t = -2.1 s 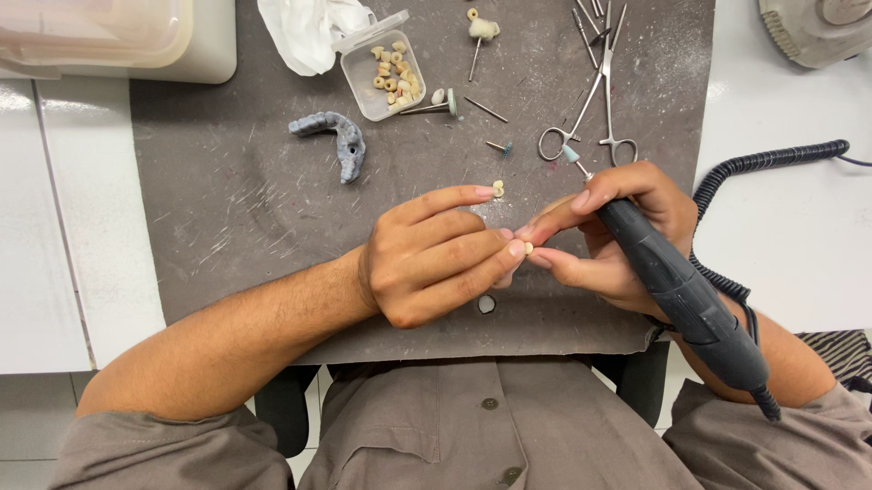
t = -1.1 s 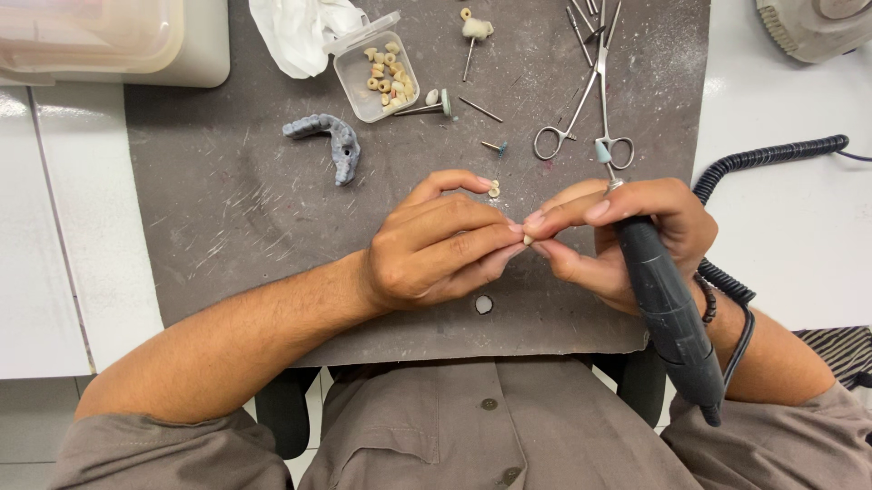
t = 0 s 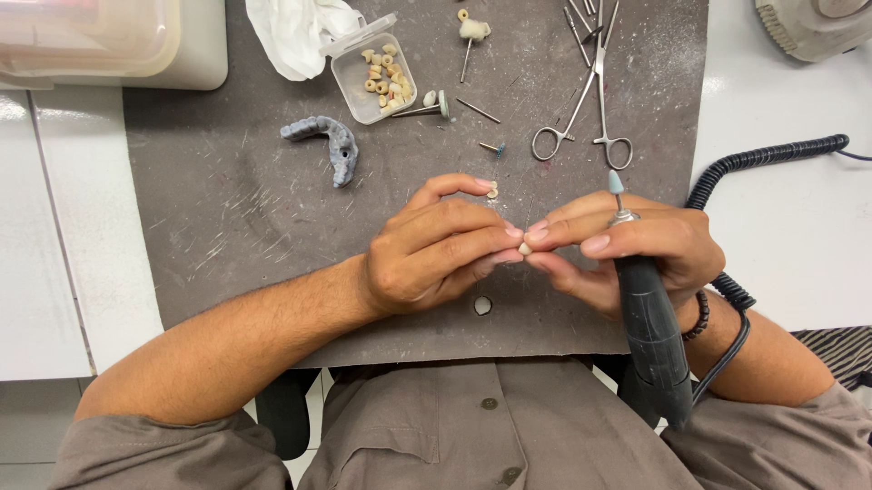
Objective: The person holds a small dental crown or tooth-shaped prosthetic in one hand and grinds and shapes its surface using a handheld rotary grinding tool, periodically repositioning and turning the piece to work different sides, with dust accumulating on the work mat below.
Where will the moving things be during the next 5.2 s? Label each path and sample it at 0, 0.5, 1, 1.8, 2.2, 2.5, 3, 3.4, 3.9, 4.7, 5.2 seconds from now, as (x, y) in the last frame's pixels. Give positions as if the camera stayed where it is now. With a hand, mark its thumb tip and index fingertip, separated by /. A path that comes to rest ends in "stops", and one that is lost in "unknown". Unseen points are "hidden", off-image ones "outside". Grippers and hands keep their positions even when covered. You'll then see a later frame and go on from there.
small ivory dental crown: (525, 249) (503, 185) (501, 168) (505, 197) (515, 223) (513, 230) (509, 226) (495, 201) (481, 205) (487, 214) (494, 228)
black handheld rotary grinder: (651, 320) (628, 295) (625, 288) (742, 266) (697, 308) (689, 322) (680, 325) (669, 287) (615, 313) (594, 328) (601, 341)
left hand: (513, 259)/(512, 236) (489, 192)/(498, 178) (491, 176)/(504, 163) (501, 207)/(503, 184) (506, 229)/(513, 209) (502, 235)/(503, 214) (497, 233)/(501, 213) (491, 206)/(491, 191) (483, 212)/(478, 201) (486, 222)/(485, 211) (496, 230)/(479, 230)
right hand: (540, 264)/(594, 233) (530, 214)/(559, 190) (524, 224)/(549, 185) (609, 214)/(578, 182) (554, 263)/(579, 233) (554, 276)/(570, 246) (547, 270)/(561, 246) (548, 228)/(558, 204) (508, 244)/(536, 216) (513, 252)/(546, 228) (515, 264)/(547, 237)

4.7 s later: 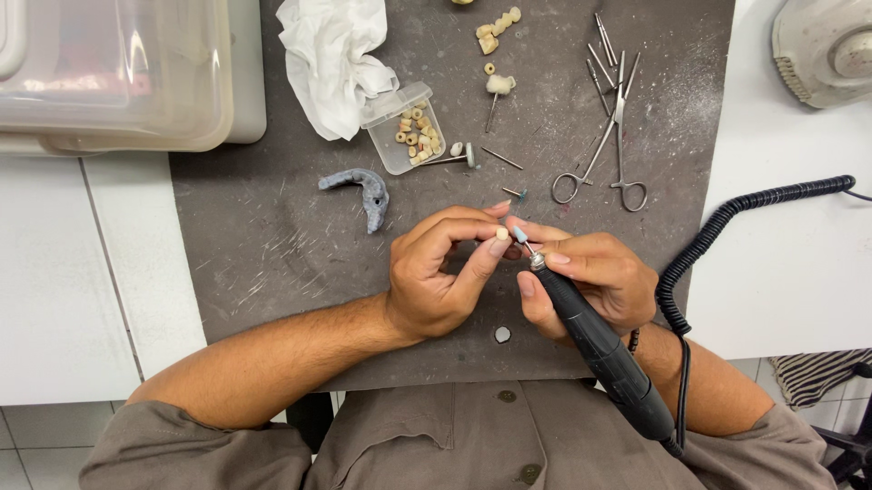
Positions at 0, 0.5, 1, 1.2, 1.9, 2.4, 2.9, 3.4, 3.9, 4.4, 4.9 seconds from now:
small ivory dental crown: (501, 234) (508, 248) (504, 244) (502, 242) (504, 245) (502, 247) (504, 247) (501, 245) (504, 245) (510, 245) (507, 257)
black handheld rotary grinder: (602, 347) (609, 361) (597, 364) (597, 362) (601, 365) (598, 365) (599, 366) (596, 364) (603, 362) (620, 360) (634, 376)
left hand: (501, 241)/(500, 231) (509, 249)/(494, 250) (507, 251)/(489, 249) (505, 251)/(490, 246) (508, 251)/(490, 247) (507, 252)/(489, 250) (508, 251)/(490, 249) (505, 249)/(487, 248) (509, 248)/(491, 246) (509, 250)/(497, 241) (505, 259)/(502, 245)
right hand: (525, 270)/(558, 250) (527, 282)/(559, 260) (514, 284)/(544, 264) (512, 284)/(541, 264) (518, 283)/(546, 265) (514, 284)/(542, 265) (518, 281)/(546, 265) (512, 283)/(539, 266) (519, 279)/(545, 262) (537, 284)/(567, 259) (552, 306)/(590, 281)

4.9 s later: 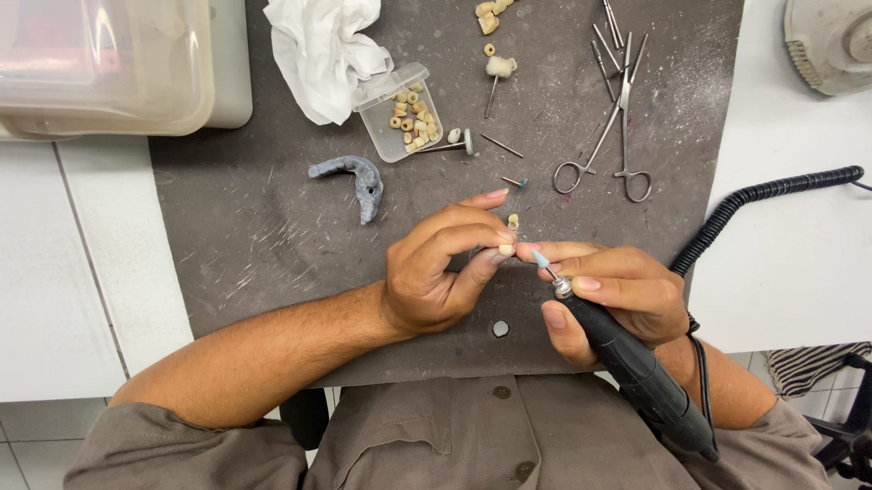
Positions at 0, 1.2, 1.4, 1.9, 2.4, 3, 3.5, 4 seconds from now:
small ivory dental crown: (505, 249) (503, 271) stops
black handheld rotary grinder: (634, 370) (612, 391) (613, 391) (611, 391) (608, 389) stops
left hand: (504, 251)/(501, 237) (511, 275)/(488, 273) (511, 274)/(488, 272) (512, 276)/(488, 273) (508, 270)/(489, 269) stops
right hand: (550, 299)/(590, 274) (518, 318)/(555, 296) (519, 316)/(554, 295) (520, 316)/(553, 295) (516, 318)/(551, 292) stops

